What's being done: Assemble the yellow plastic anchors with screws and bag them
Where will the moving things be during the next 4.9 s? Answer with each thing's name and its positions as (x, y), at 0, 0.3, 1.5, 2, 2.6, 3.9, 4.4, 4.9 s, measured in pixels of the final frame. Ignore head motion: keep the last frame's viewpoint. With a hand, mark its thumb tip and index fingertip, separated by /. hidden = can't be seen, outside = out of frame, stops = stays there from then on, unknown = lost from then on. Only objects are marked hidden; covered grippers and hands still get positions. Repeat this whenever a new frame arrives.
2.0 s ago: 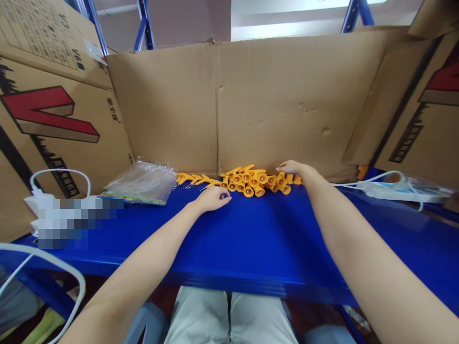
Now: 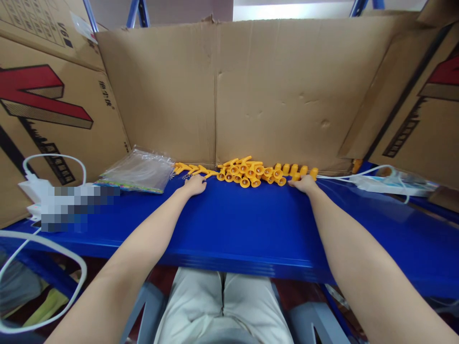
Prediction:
yellow T-handle screw: (209, 174) (209, 175) (209, 182) (213, 172) (219, 178) (222, 185) stops
yellow plastic anchor sleeve: (296, 177) (296, 178) (292, 180) (293, 171) (249, 176) (240, 184) stops
left hand: (207, 184)/(208, 184) (205, 184)/(206, 184) (211, 181)/(211, 175) (212, 175)/(212, 177) (220, 181)/(219, 184) (219, 188)/(219, 186) stops
right hand: (287, 182)/(290, 181) (288, 185)/(294, 184) (286, 185)/(288, 180) (291, 178)/(295, 170) (249, 181)/(249, 176) (242, 188)/(237, 186) (241, 186)/(245, 190) (242, 179)/(245, 190)

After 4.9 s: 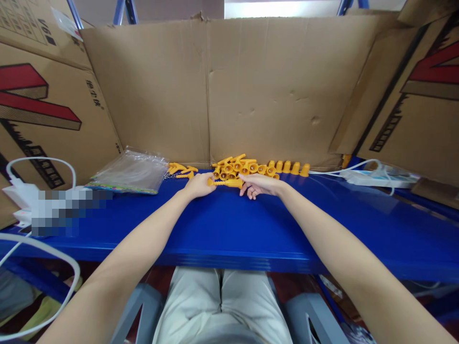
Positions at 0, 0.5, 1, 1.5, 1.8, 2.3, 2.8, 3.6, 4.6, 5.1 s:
left hand: (215, 186)/(214, 184) (213, 187)/(213, 184) (214, 188)/(213, 185) (218, 191)/(216, 189) (220, 192)/(216, 187) (222, 192)/(217, 188) (223, 193)/(216, 189) (224, 187)/(220, 176) (223, 187)/(224, 182) (222, 188)/(223, 188)
right hand: (236, 177)/(240, 188) (237, 177)/(240, 191) (233, 191)/(237, 183) (232, 192)/(233, 187) (230, 190)/(234, 192) (229, 191)/(235, 194) (231, 192)/(236, 192) (233, 181)/(237, 182) unknown

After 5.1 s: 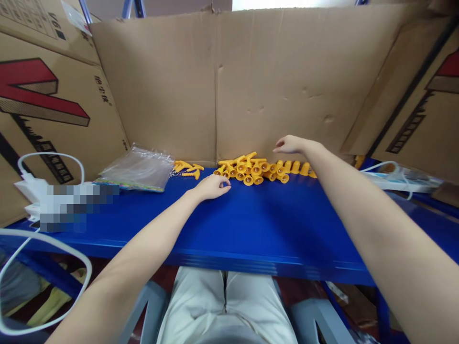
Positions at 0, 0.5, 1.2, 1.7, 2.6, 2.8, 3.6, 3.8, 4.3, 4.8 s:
yellow T-handle screw: (191, 174) (191, 174) (191, 174) (191, 174) (196, 176) (200, 178) (220, 175) (224, 180) (223, 178) (228, 179)
yellow plastic anchor sleeve: (280, 165) (280, 165) (286, 165) (295, 177) (300, 179) (296, 165) (255, 176) (251, 183) (252, 183) (248, 183)
left hand: (228, 187)/(229, 187) (229, 188)/(229, 188) (228, 187)/(229, 188) (207, 182)/(208, 178) (200, 178)/(198, 172) (200, 178)/(198, 176) (217, 169)/(219, 160) (220, 174)/(223, 166) (218, 172)/(220, 165) (227, 178)/(225, 167)
right hand: (273, 152)/(274, 147) (283, 170)/(279, 162) (285, 167)/(284, 164) (292, 171)/(294, 169) (291, 183)/(293, 176) (293, 171)/(293, 165) (253, 180)/(249, 174) (248, 188)/(246, 183) (249, 188)/(248, 183) (245, 186)/(241, 182)

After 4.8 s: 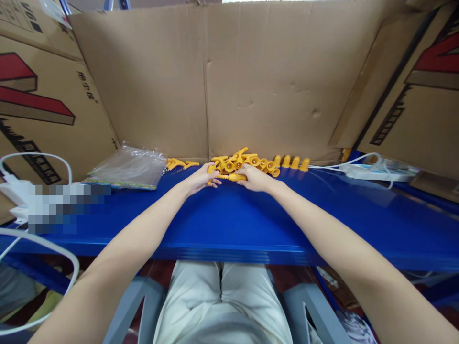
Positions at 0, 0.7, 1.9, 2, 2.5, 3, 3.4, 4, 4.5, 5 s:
yellow T-handle screw: (218, 175) (216, 177) (216, 178) (217, 178) (217, 179) (216, 178) (216, 178) (218, 170) (227, 137) (217, 157)
yellow plastic anchor sleeve: (237, 178) (235, 176) (234, 177) (235, 175) (235, 179) (234, 176) (233, 176) (237, 166) (236, 146) hidden
left hand: (219, 174)/(217, 163) (213, 182)/(214, 180) (214, 185)/(213, 180) (215, 185)/(214, 180) (217, 186)/(213, 181) (220, 183)/(213, 179) (221, 183)/(212, 179) (221, 180)/(216, 158) (217, 179)/(217, 182) (218, 180)/(219, 183)
right hand: (237, 182)/(234, 178) (234, 182)/(229, 175) (238, 164)/(240, 184) (240, 161)/(241, 184) (236, 169)/(241, 184) (239, 164)/(237, 183) (235, 176)/(235, 179) (239, 162)/(239, 160) (236, 150)/(230, 141) (221, 164)/(217, 159)

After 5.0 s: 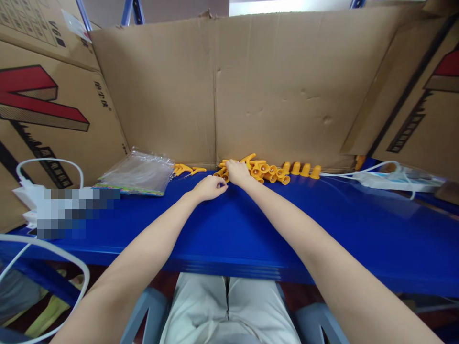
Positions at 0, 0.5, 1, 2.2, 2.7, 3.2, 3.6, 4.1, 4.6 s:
yellow T-handle screw: (199, 170) (199, 170) (199, 170) (199, 170) (199, 170) (199, 170) (201, 169) (206, 182) (220, 175)
yellow plastic anchor sleeve: (286, 168) (286, 168) (287, 167) hidden hidden (303, 178) stops
left hand: (226, 187)/(226, 189) (227, 189)/(226, 191) (227, 189)/(226, 191) (219, 185)/(220, 186) (200, 182)/(199, 179) (196, 179)/(195, 172) (198, 171)/(200, 168) (207, 161)/(210, 159) (233, 189)/(235, 189)
right hand: (229, 170)/(225, 165) (236, 155)/(235, 150) (289, 170)/(281, 159) unknown

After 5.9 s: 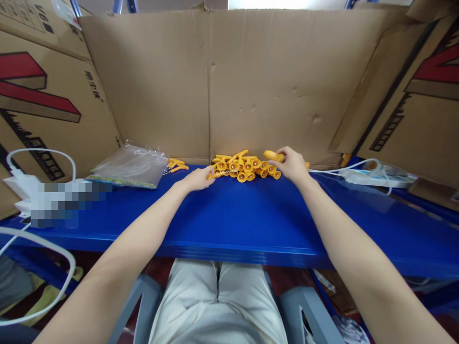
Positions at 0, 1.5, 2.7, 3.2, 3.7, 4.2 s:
yellow T-handle screw: (214, 175) (217, 178) (217, 177) (224, 156) (227, 145) (226, 155)
yellow plastic anchor sleeve: (274, 156) (234, 178) (234, 177) (242, 154) (232, 159) (225, 162)
left hand: (213, 179)/(214, 177) (213, 182)/(214, 178) (221, 183)/(214, 176) (222, 178)/(217, 156) (220, 183)/(220, 183) (220, 184)/(220, 184)
right hand: (269, 161)/(275, 155) (236, 183)/(241, 177) (238, 179)/(237, 178) (243, 156)/(245, 151) (230, 157)/(222, 152) (226, 169)/(221, 160)

